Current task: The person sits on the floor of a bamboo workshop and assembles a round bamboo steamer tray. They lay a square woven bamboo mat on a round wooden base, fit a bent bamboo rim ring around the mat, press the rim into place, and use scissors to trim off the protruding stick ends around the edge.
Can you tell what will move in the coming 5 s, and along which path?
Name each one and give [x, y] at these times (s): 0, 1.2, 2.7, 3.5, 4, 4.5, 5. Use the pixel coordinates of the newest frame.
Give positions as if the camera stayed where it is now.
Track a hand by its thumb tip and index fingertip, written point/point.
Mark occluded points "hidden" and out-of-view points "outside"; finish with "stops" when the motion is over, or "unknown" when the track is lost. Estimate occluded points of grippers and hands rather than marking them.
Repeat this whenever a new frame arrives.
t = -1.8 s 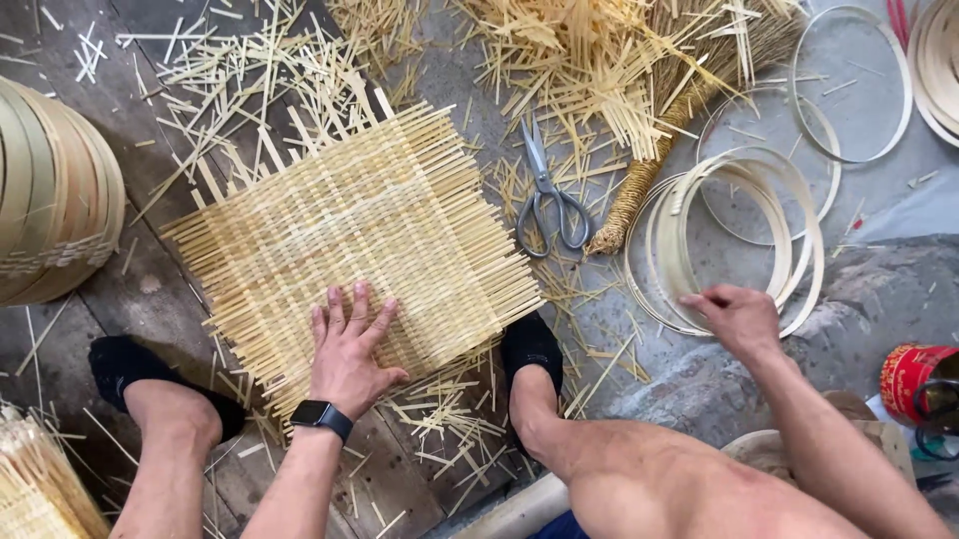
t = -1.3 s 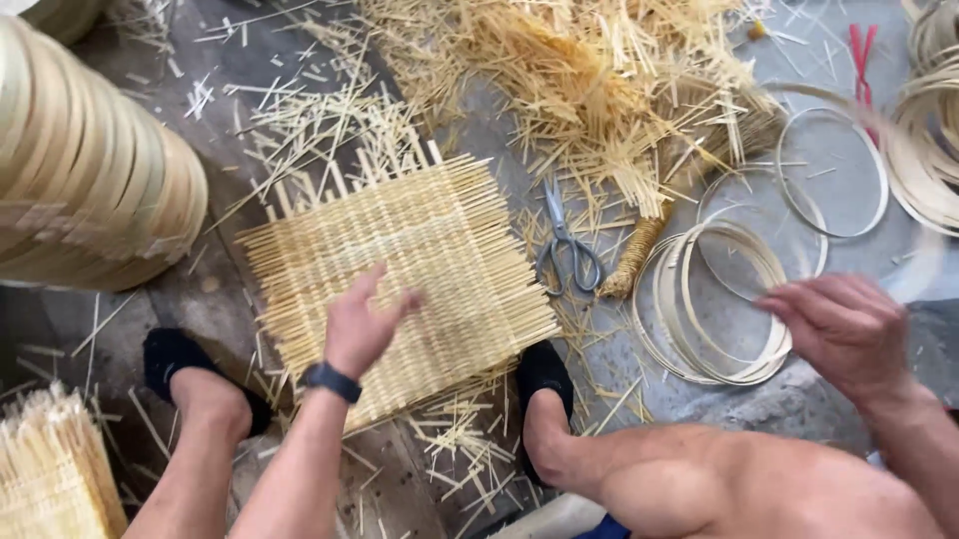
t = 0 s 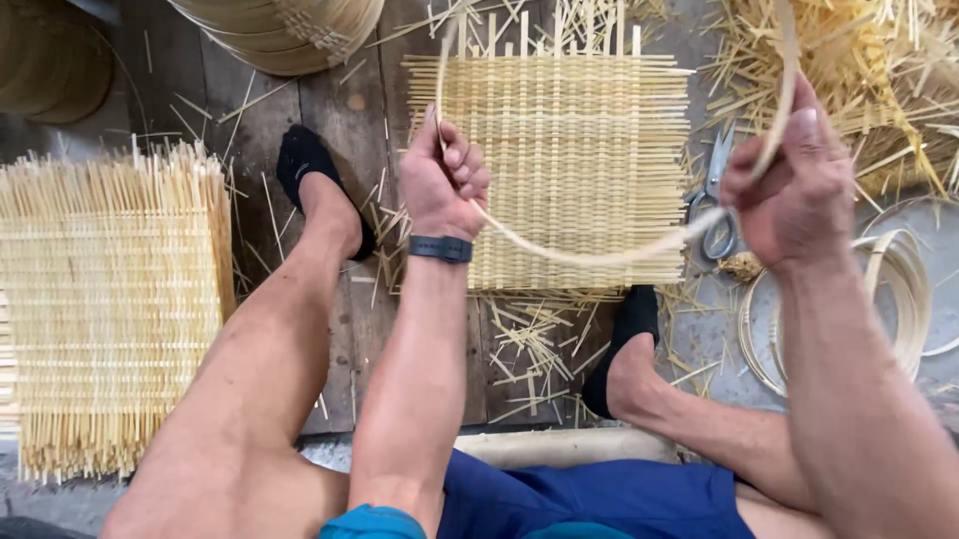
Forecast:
square woven bamboo mat: [551, 168] [551, 168] [551, 168] [551, 168] [551, 168] [501, 161] [512, 153]
bamboo rim ring: [614, 97] [594, 96] [517, 182] [511, 176] [502, 170] [503, 177] [511, 165]
left hand: [421, 109]/[439, 134] [409, 147]/[444, 183] [423, 208]/[410, 195] [412, 187]/[407, 195] [486, 102]/[476, 76] [483, 91]/[469, 106] [485, 81]/[472, 90]
right hand: [791, 112]/[759, 95] [734, 173]/[696, 189] [607, 164]/[614, 155] [598, 164]/[606, 160] [484, 282]/[480, 203] [495, 264]/[474, 217] [476, 280]/[474, 209]

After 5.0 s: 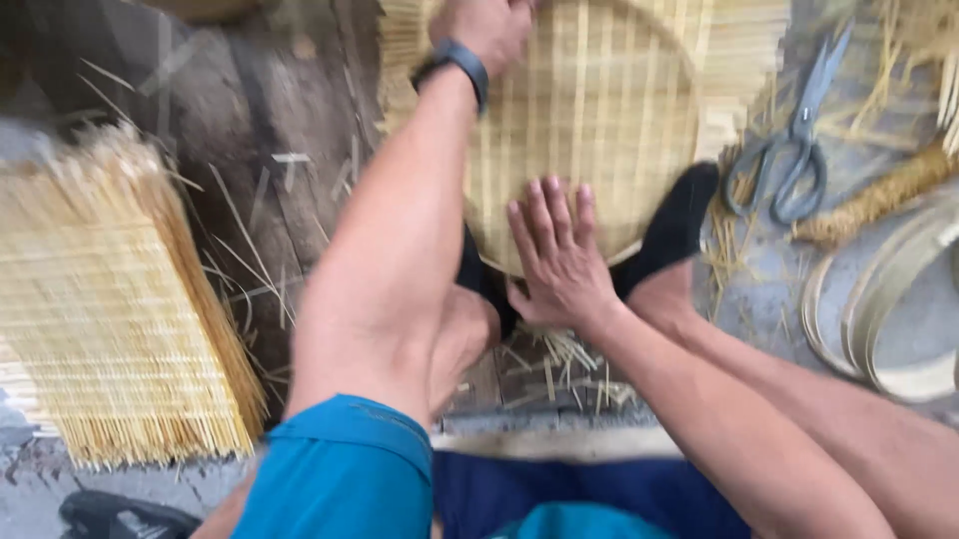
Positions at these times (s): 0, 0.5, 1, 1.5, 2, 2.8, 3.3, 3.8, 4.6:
square woven bamboo mat: [569, 127] [585, 122] [553, 171] [556, 188] [551, 188] [566, 164] [559, 114] [573, 148] [584, 167]
bamboo rim ring: [566, 132] [585, 129] [554, 177] [558, 190] [552, 193] [568, 165] [559, 115] [576, 150] [578, 176]
left hand: outside/[514, 3] outside [556, 24]/[535, 50] [553, 36]/[528, 64] [535, 34]/[508, 65] [455, 89]/[440, 78] [445, 145]/[414, 101] [436, 104]/[444, 112] [446, 113]/[467, 116]
right hand: [514, 291]/[513, 203] [494, 254]/[511, 204] [594, 44]/[589, 45] [645, 45]/[636, 87] [635, 48]/[631, 92] [515, 303]/[494, 259] [891, 179]/[913, 130] [685, 148]/[709, 132] [749, 131]/[698, 131]

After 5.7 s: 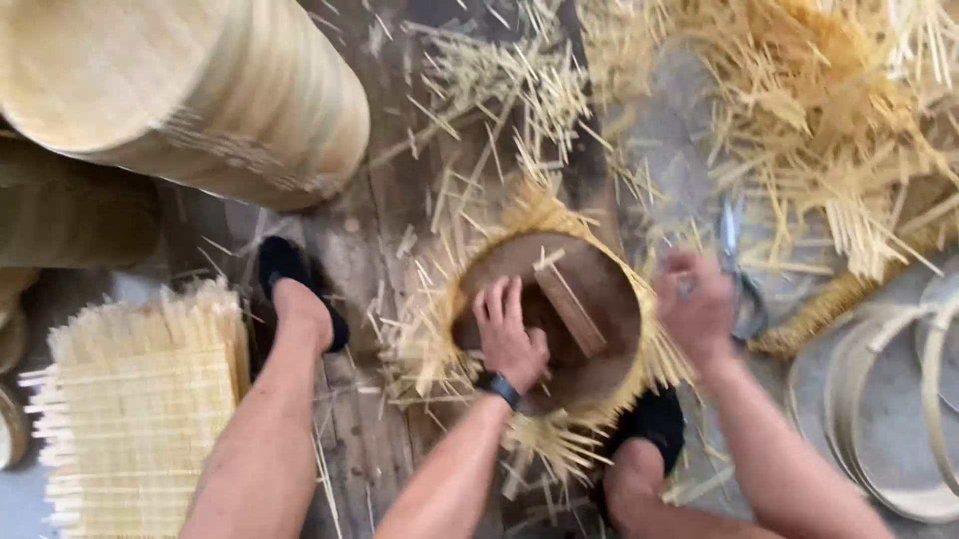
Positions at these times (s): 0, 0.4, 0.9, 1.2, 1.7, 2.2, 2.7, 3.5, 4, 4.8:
gray metal scissors: [733, 273] [731, 292] [676, 358] [683, 332] [657, 286] [646, 265] [662, 278] [645, 271] [646, 270] [670, 275]
left hand: [528, 326]/[513, 273] [599, 334]/[554, 276] [595, 330]/[582, 274] [591, 332]/[581, 273] [584, 339]/[587, 277] [575, 348]/[587, 284] [550, 351]/[587, 303] [556, 267]/[476, 300] [576, 275]/[483, 298] [612, 328]/[533, 278]
right hand: [654, 276]/[663, 253] [712, 332]/[727, 327] [661, 385]/[698, 365] [677, 354]/[703, 356] [665, 302]/[695, 289] [671, 287]/[693, 268] [670, 291]/[695, 285] [655, 301]/[690, 278] [672, 286]/[693, 276] [682, 296]/[700, 284]

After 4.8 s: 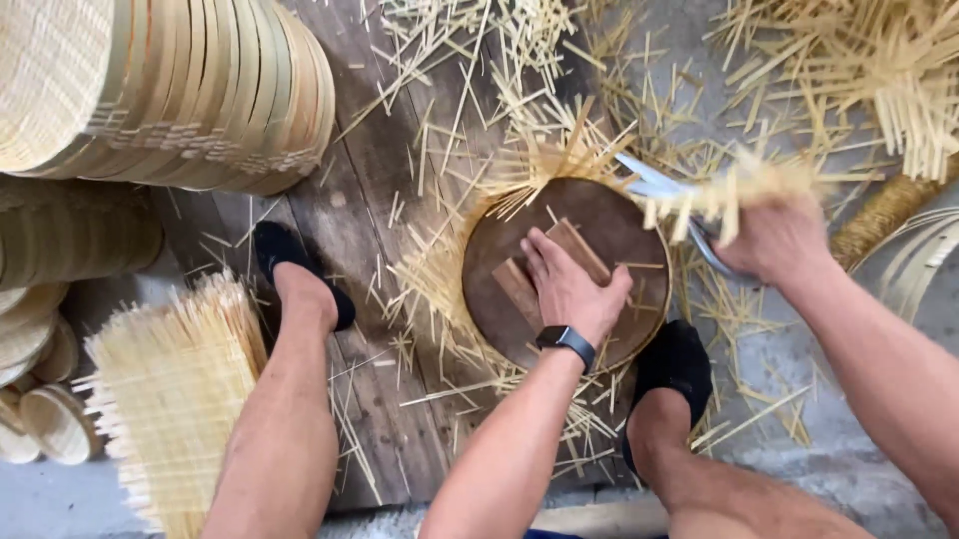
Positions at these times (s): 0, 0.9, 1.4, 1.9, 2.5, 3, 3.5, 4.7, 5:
square woven bamboo mat: [562, 274] [553, 279] [547, 278] [540, 266] [543, 273] [541, 273] [544, 275] hidden hidden
bamboo rim ring: [565, 275] [555, 279] [548, 280] [540, 268] [544, 274] [542, 274] [544, 277] [543, 290] [541, 294]
round wooden base with two cleats: [565, 275] [555, 279] [548, 280] [540, 268] [544, 274] [542, 274] [544, 277] [543, 292] [541, 295]
gray metal scissors: [686, 199] [657, 194] [673, 203] [679, 198] [657, 203] [630, 202] [619, 200] [799, 106] [799, 106]
left hand: [623, 269]/[530, 230] [610, 300]/[542, 225] [585, 321]/[562, 234] [557, 319]/[573, 253] [541, 325]/[586, 284] [578, 263]/[498, 254] [589, 265]/[496, 235] [564, 189]/[544, 190] [570, 188]/[553, 186]
right hand: [704, 220]/[725, 202] [676, 207]/[696, 182] [696, 204]/[715, 190] [686, 215]/[718, 201] [686, 196]/[709, 188] [664, 222]/[696, 184] [673, 222]/[694, 188] [634, 270]/[642, 265] [634, 268]/[643, 270]

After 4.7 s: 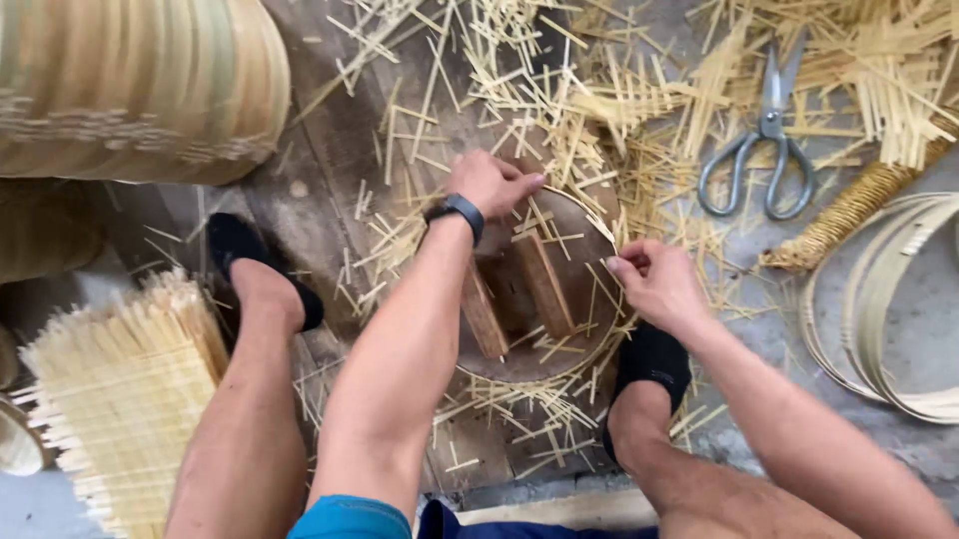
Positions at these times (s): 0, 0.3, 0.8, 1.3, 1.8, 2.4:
bamboo rim ring: [523, 283] [521, 286] [525, 274] [521, 257] [516, 229] [565, 212]
round wooden base with two cleats: [523, 284] [521, 287] [525, 274] [521, 257] [516, 229] [565, 212]
left hand: [543, 177]/[523, 178] [550, 176]/[532, 174] [445, 214]/[437, 209] [438, 258]/[426, 266] [484, 299]/[476, 303] [506, 282]/[503, 290]
right hand: [615, 262]/[623, 256] [614, 259]/[623, 260] [649, 243]/[654, 246] [624, 260]/[636, 258] [626, 232]/[634, 227] [654, 233]/[672, 217]

